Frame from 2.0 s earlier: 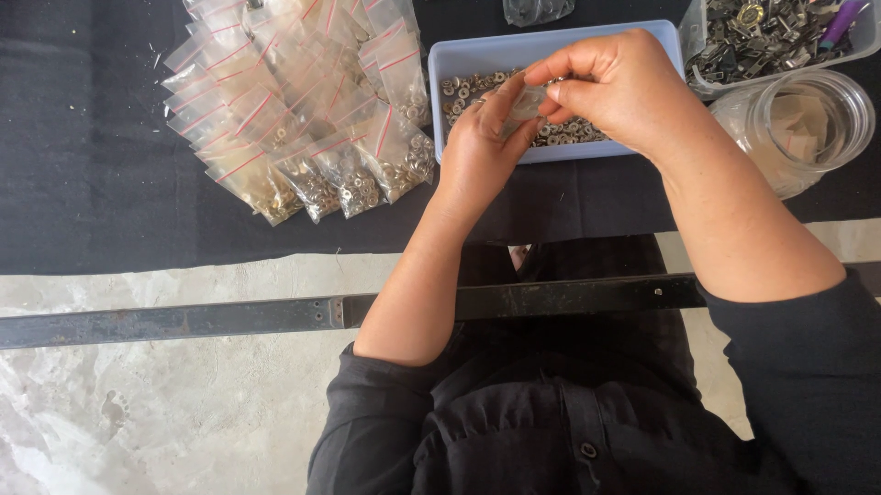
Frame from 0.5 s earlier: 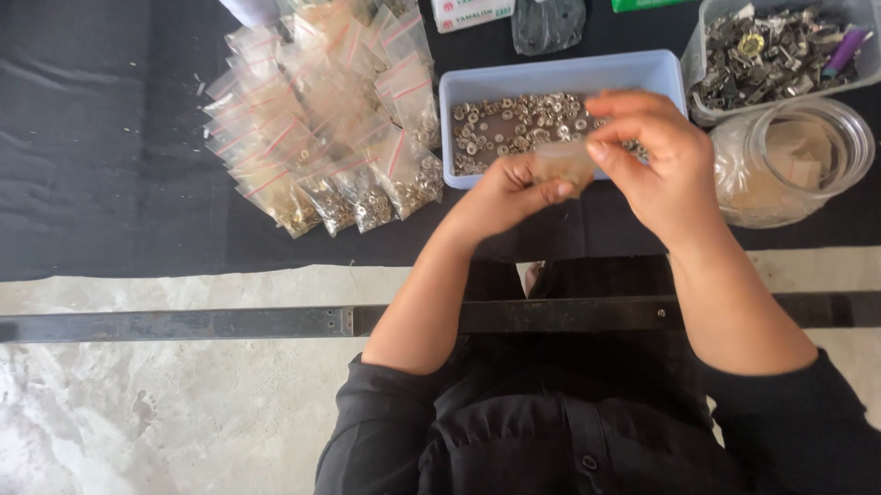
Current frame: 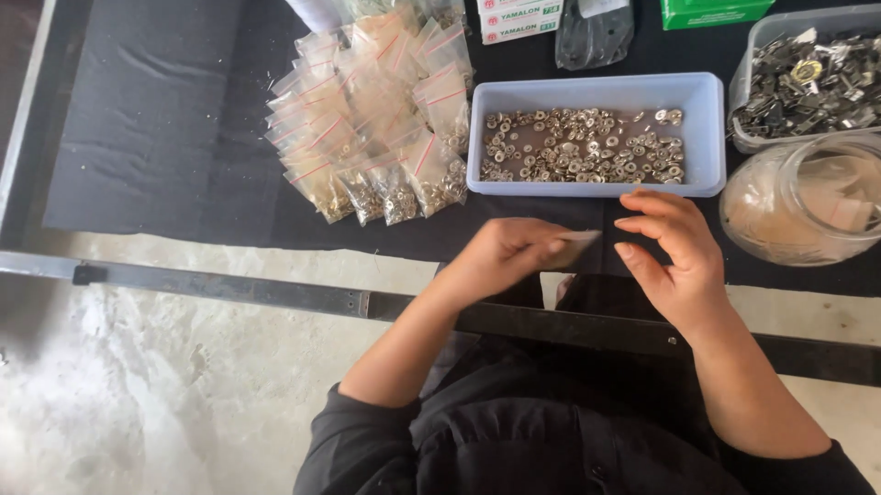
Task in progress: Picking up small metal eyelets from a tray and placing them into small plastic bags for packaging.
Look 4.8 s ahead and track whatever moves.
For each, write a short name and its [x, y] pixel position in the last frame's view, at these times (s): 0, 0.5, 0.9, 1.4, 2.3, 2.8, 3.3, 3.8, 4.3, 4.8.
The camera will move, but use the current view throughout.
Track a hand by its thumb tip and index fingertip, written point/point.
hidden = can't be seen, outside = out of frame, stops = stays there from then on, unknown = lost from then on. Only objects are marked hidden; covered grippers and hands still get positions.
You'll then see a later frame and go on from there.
small yellowish zip bag: [570, 247] [423, 196] [434, 188] stops
small yellowish zip bag: hidden hidden hidden hidden hidden [865, 181] [633, 160] [565, 212] [563, 201] [588, 232]
left hand: [558, 246]/[577, 234] [419, 183]/[430, 174] [422, 172]/[415, 143] [427, 148]/[401, 106] [527, 130]/[513, 86] [533, 136]/[531, 99] [569, 190]/[618, 195] [562, 159]/[595, 138] [573, 181]/[593, 163] [595, 246]/[624, 206]
right hand: [621, 241]/[620, 225] [619, 240]/[612, 234] [616, 241]/[610, 237] [618, 242]/[619, 235] [770, 195]/[775, 180] outside [671, 174]/[681, 160] [581, 213]/[567, 213] [603, 191]/[594, 180] [592, 265]/[589, 242]

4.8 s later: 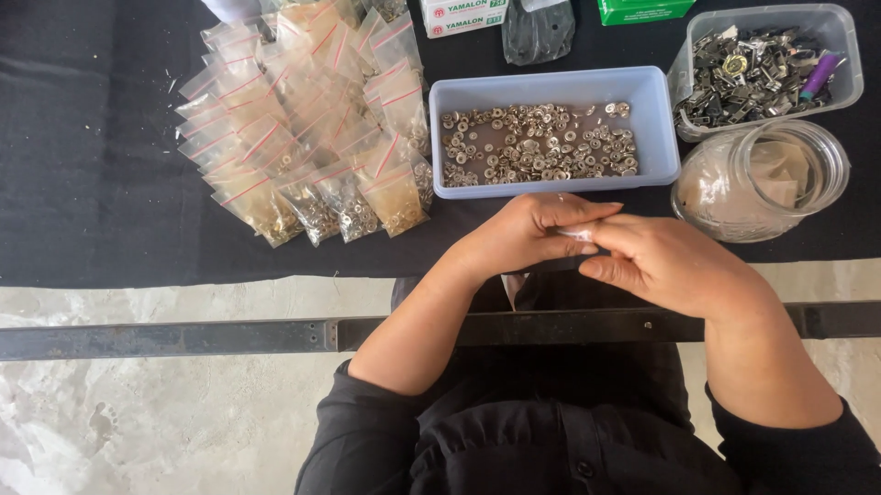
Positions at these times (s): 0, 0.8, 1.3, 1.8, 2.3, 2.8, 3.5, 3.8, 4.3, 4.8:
small yellowish zip bag: [578, 235] [542, 236] [486, 138] [487, 135] [491, 134] [505, 106] [533, 122] [540, 129] [526, 109] [535, 111]
handful of metal eyelets: hidden hidden hidden hidden hidden [547, 146] [563, 136] [575, 132] [585, 102] [579, 71]
left hand: [591, 250]/[615, 207] [558, 236]/[578, 203] [487, 139]/[472, 96] [498, 139]/[474, 96] [503, 137]/[478, 94] [514, 95]/[504, 60] [540, 143]/[539, 95] [554, 155]/[543, 104] [540, 126]/[526, 86] [543, 133]/[532, 90]
right hand: [588, 269]/[575, 243] [594, 210]/[562, 206] [539, 155]/[544, 164] [547, 159]/[578, 158] [526, 178]/[527, 167] [546, 148]/[547, 139] [543, 111]/[545, 111] [552, 110]/[555, 109] [588, 103]/[575, 82] [579, 76]/[558, 67]

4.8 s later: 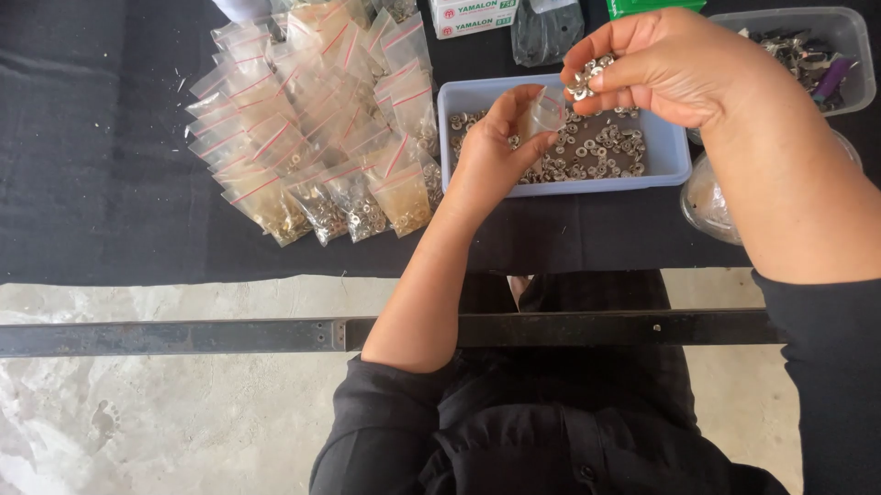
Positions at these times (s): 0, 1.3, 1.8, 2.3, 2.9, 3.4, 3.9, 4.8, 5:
handful of metal eyelets: [589, 77] [584, 82] [581, 83] [577, 98] [573, 90] [575, 92] [575, 86] hidden hidden
right hand: [589, 82]/[567, 73] [576, 88]/[564, 77] [575, 97]/[560, 84] [574, 100]/[561, 88] [563, 107]/[554, 86] [565, 111]/[552, 94] [564, 97]/[550, 93] [562, 92]/[531, 94] [567, 82]/[540, 81]

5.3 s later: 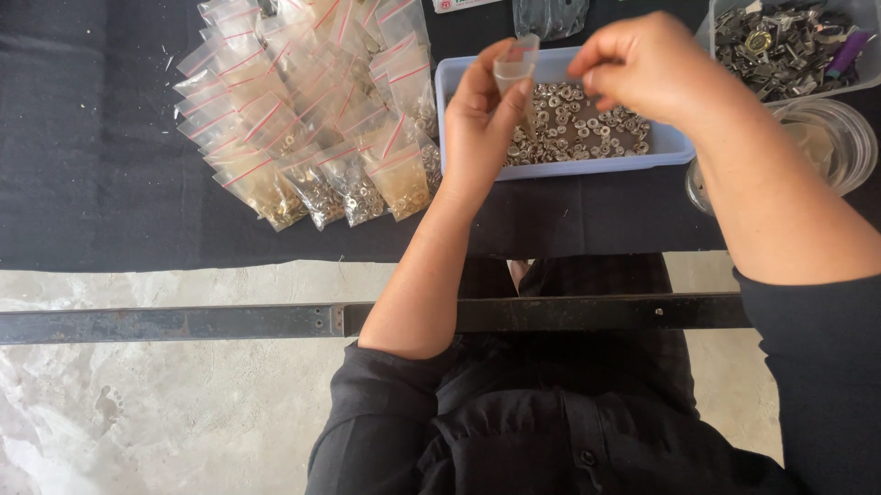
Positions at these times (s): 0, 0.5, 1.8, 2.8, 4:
small yellowish zip bag: [518, 83] [490, 71] [547, 92] [561, 100] [563, 101]
handful of metal eyelets: hidden hidden [598, 80] [610, 62] [613, 68]
left hand: [526, 86]/[512, 49] [496, 78]/[472, 40] [558, 107]/[543, 65] [566, 118]/[558, 71] [566, 122]/[558, 75]
right hand: [586, 81]/[570, 76] [527, 161]/[498, 125] [595, 88]/[590, 61] [591, 75]/[580, 54] [598, 83]/[585, 68]

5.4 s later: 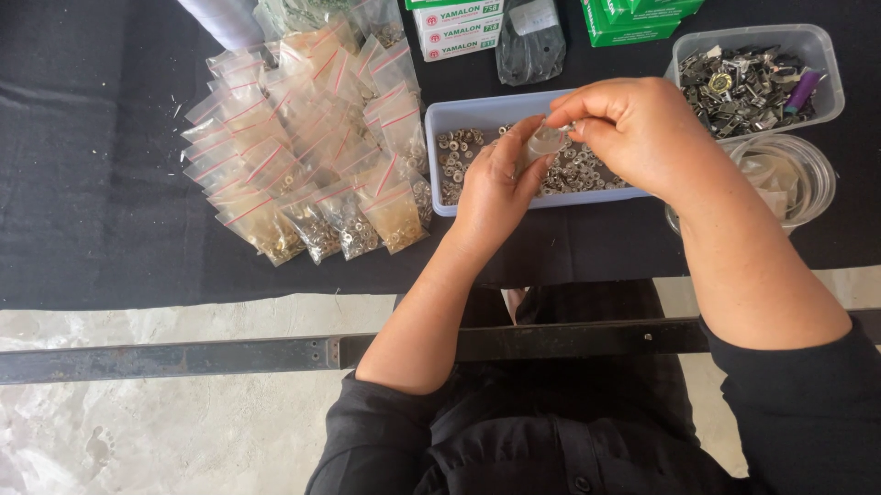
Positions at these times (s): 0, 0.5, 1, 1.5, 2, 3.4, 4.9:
small yellowish zip bag: [544, 144] [544, 144] [540, 146] [547, 161] [583, 151] [540, 205] [395, 212]
left hand: [547, 160]/[538, 120] [548, 160]/[539, 121] [549, 159]/[537, 119] [532, 151]/[542, 102] [571, 189]/[569, 194] [526, 213]/[534, 200] [447, 275]/[443, 245]
right hand: [573, 127]/[550, 125] [577, 117]/[547, 119] [577, 85]/[547, 80] [559, 143]/[559, 133] [612, 114]/[597, 128] [551, 196]/[546, 195] [581, 151]/[570, 154]

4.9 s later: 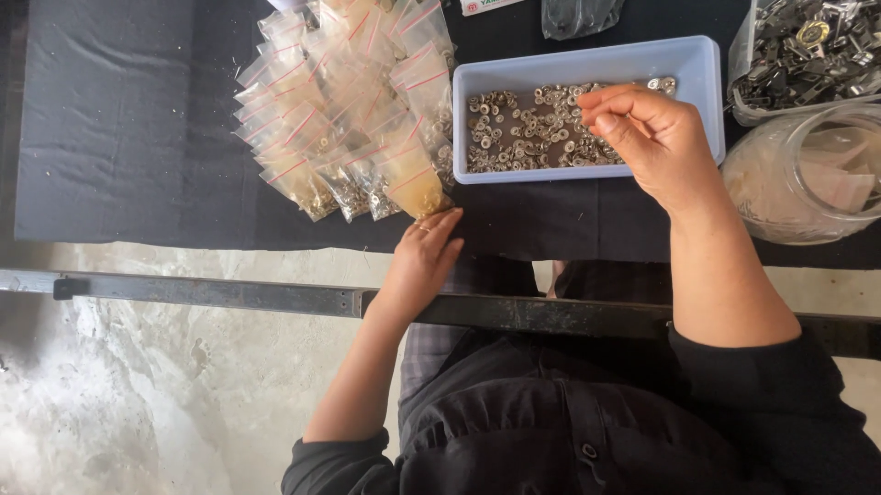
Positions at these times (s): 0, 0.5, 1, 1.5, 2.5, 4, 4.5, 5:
small yellowish zip bag: [410, 176] [396, 158] [391, 153] stops
small clear zip bag: hidden hidden hidden hidden outside [567, 132] [576, 131] [553, 144]
left hand: [459, 240]/[459, 211] [432, 203]/[435, 180] [451, 218]/[446, 189] [513, 153]/[525, 124] [525, 107]/[544, 79] [571, 137]/[571, 89] [561, 131]/[571, 105] [557, 134]/[544, 127]
right hand: [598, 119]/[587, 121] [598, 121]/[585, 121] [578, 140]/[570, 142] [835, 129]/[827, 120] outside [581, 121]/[582, 116] [591, 110]/[589, 116] [586, 127]/[585, 106]

